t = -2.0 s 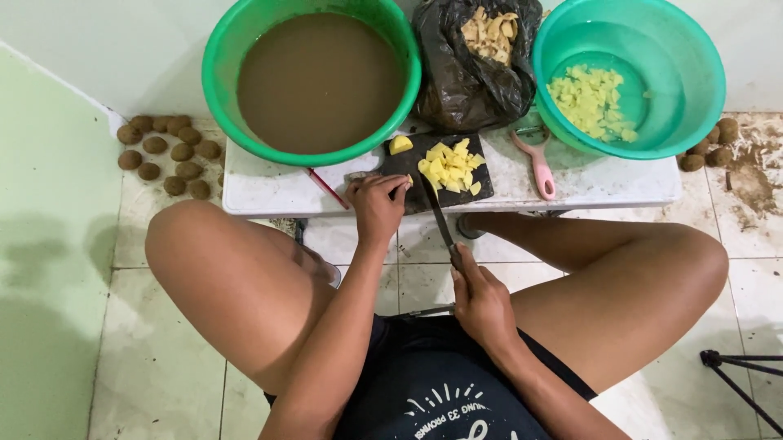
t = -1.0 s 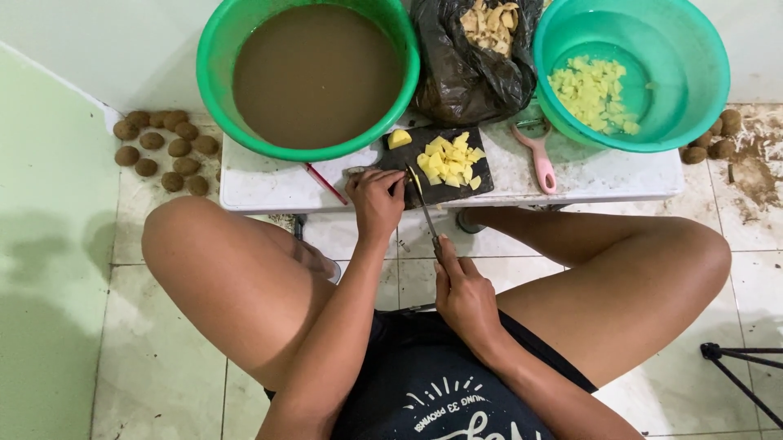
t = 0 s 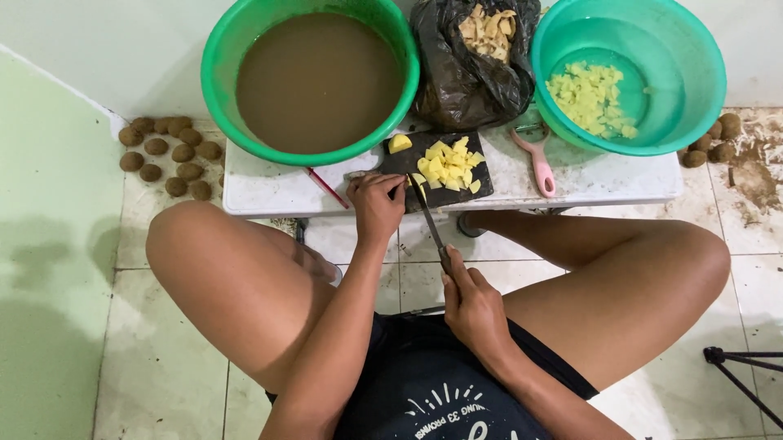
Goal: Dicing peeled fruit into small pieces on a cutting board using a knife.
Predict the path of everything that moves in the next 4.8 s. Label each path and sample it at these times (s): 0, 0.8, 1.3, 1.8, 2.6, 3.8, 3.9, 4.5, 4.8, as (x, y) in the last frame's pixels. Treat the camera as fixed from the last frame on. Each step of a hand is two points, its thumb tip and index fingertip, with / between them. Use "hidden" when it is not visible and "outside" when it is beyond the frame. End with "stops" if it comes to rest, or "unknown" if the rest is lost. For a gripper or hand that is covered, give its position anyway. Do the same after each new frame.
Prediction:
right hand: (446, 276)/(446, 245) (438, 263)/(439, 232) (456, 282)/(457, 252) (447, 276)/(447, 244) (437, 270)/(438, 238) (446, 278)/(446, 246) (446, 276)/(444, 243) (439, 270)/(439, 240) (454, 289)/(455, 256)

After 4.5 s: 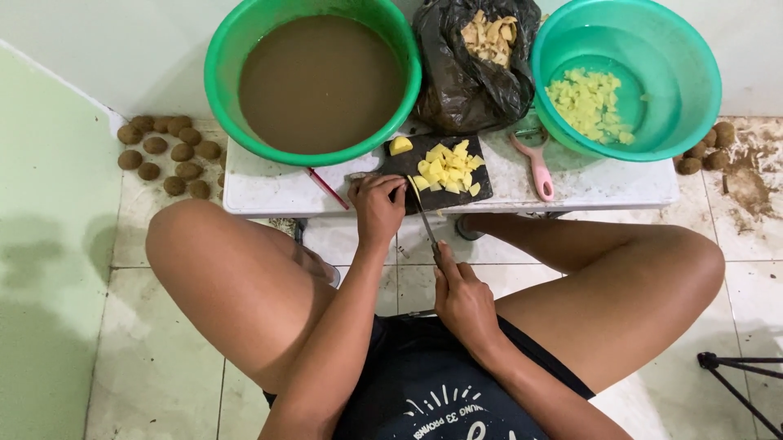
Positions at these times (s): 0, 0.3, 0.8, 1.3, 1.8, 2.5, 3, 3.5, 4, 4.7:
kitchen knife with dark handle: (429, 232) (440, 243) (423, 248) (452, 229) (487, 221) (499, 230) (449, 218) (438, 214) (430, 212) (428, 215)
left hand: (403, 183)/(405, 181) (405, 184)/(404, 182) (389, 182)/(390, 178) (384, 179)/(390, 175) (464, 198)/(460, 182) (407, 171)/(398, 148) (401, 165)/(398, 146) (403, 166)/(397, 147) (394, 168)/(389, 150) (388, 168)/(382, 152)
right hand: (439, 271)/(440, 242) (454, 290)/(456, 258) (439, 290)/(436, 258) (461, 268)/(463, 239) (505, 261)/(500, 240) (512, 279)/(521, 248) (456, 251)/(464, 219) (448, 247)/(451, 217) (442, 243)/(444, 215) (439, 245)/(442, 221)

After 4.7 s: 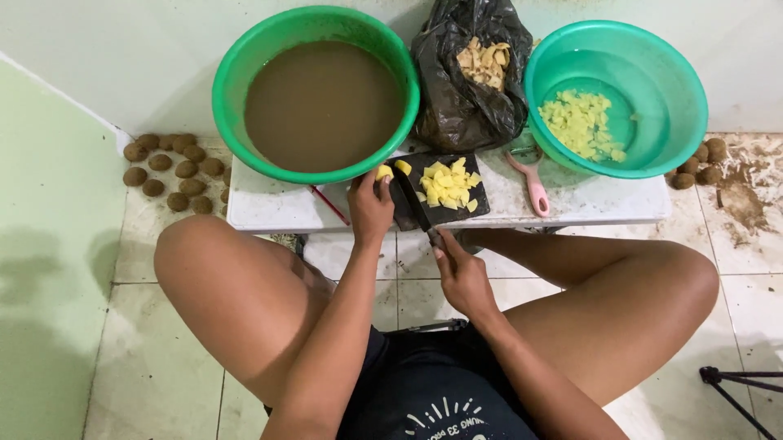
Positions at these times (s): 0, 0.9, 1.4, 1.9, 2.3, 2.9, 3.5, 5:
kitchen knife with dark handle: (426, 224) (451, 225) (440, 236) (436, 234) (436, 232) (436, 233) (428, 226) (429, 233)
peeled yellow potato wedge: (383, 172) (398, 192) (402, 197) stops
left hand: (387, 178)/(381, 163) (398, 195)/(399, 183) (405, 197)/(405, 187) (410, 195)/(411, 189) stops
right hand: (437, 253)/(439, 230) (467, 259)/(466, 234) (452, 276)/(457, 248) (448, 273)/(452, 244) (449, 273)/(454, 247) (447, 273)/(451, 245) (437, 262)/(441, 236) (438, 267)/(442, 238)

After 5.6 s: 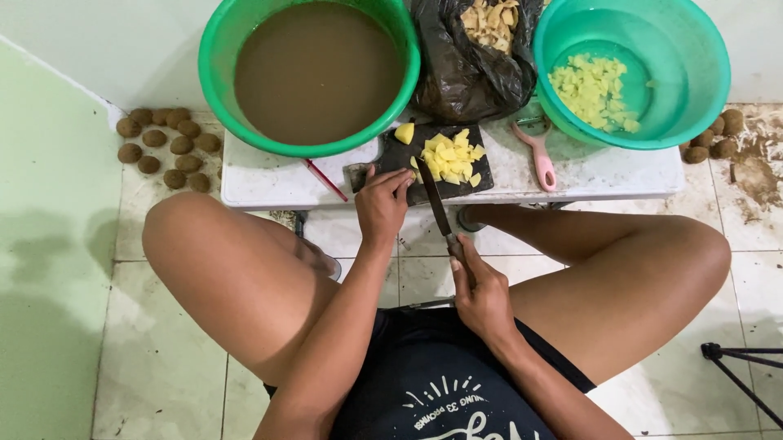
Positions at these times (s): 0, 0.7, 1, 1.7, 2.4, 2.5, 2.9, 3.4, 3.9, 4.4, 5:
right hand: (457, 264)/(463, 235) (453, 258)/(457, 231) (456, 262)/(460, 234) (443, 252)/(448, 225) (459, 267)/(464, 239) (457, 265)/(462, 237) (451, 264)/(455, 235) (438, 254)/(444, 225) (457, 268)/(462, 239) (452, 269)/(459, 242) (445, 264)/(451, 235)

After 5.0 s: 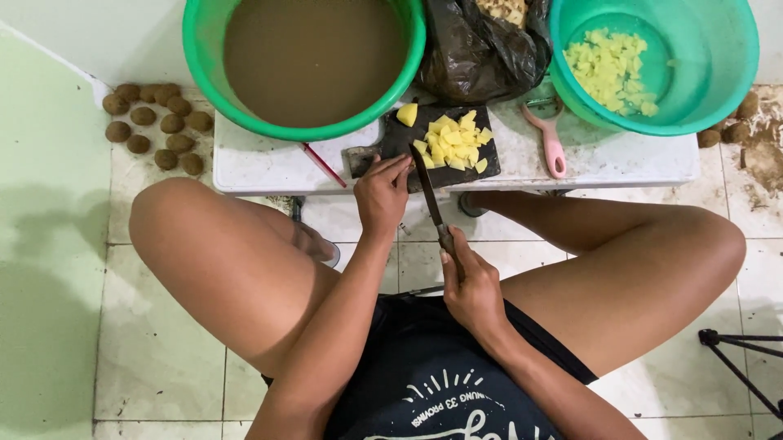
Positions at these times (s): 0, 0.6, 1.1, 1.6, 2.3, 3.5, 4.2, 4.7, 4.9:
kitchen knife with dark handle: (434, 211) (433, 217) (442, 218) (438, 218) (427, 205) (452, 192) (440, 206) (435, 206) (432, 205)
right hand: (446, 255)/(453, 225) (441, 254)/(448, 224) (457, 262)/(463, 234) (453, 260)/(458, 230) (434, 241)/(439, 211) (463, 235)/(466, 205) (454, 249)/(458, 220) (447, 249)/(452, 218) (442, 247)/(449, 215)

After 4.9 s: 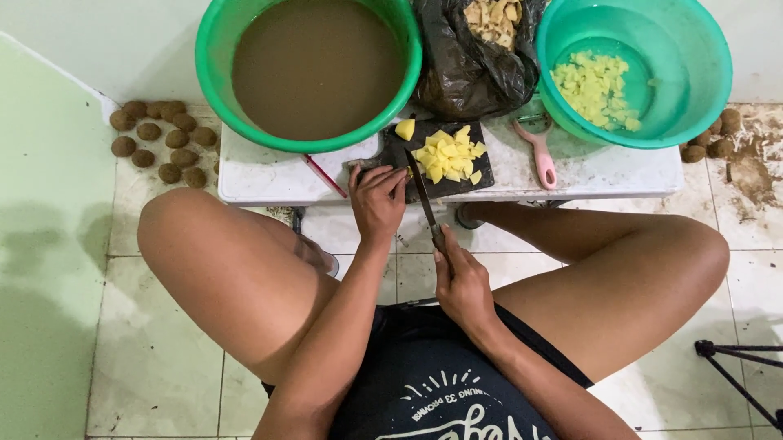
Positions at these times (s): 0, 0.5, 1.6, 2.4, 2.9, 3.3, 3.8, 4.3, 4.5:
kitchen knife with dark handle: (429, 213) (425, 212) (424, 212) (440, 225) (435, 222) (432, 220) (428, 217) (424, 213) (428, 221)
right hand: (439, 253)/(446, 222) (432, 247)/(436, 219) (433, 250)/(437, 221) (450, 263)/(456, 236) (449, 262)/(453, 231) (444, 261)/(450, 232) (442, 259)/(445, 229) (433, 249)/(436, 218) (437, 259)/(440, 228)

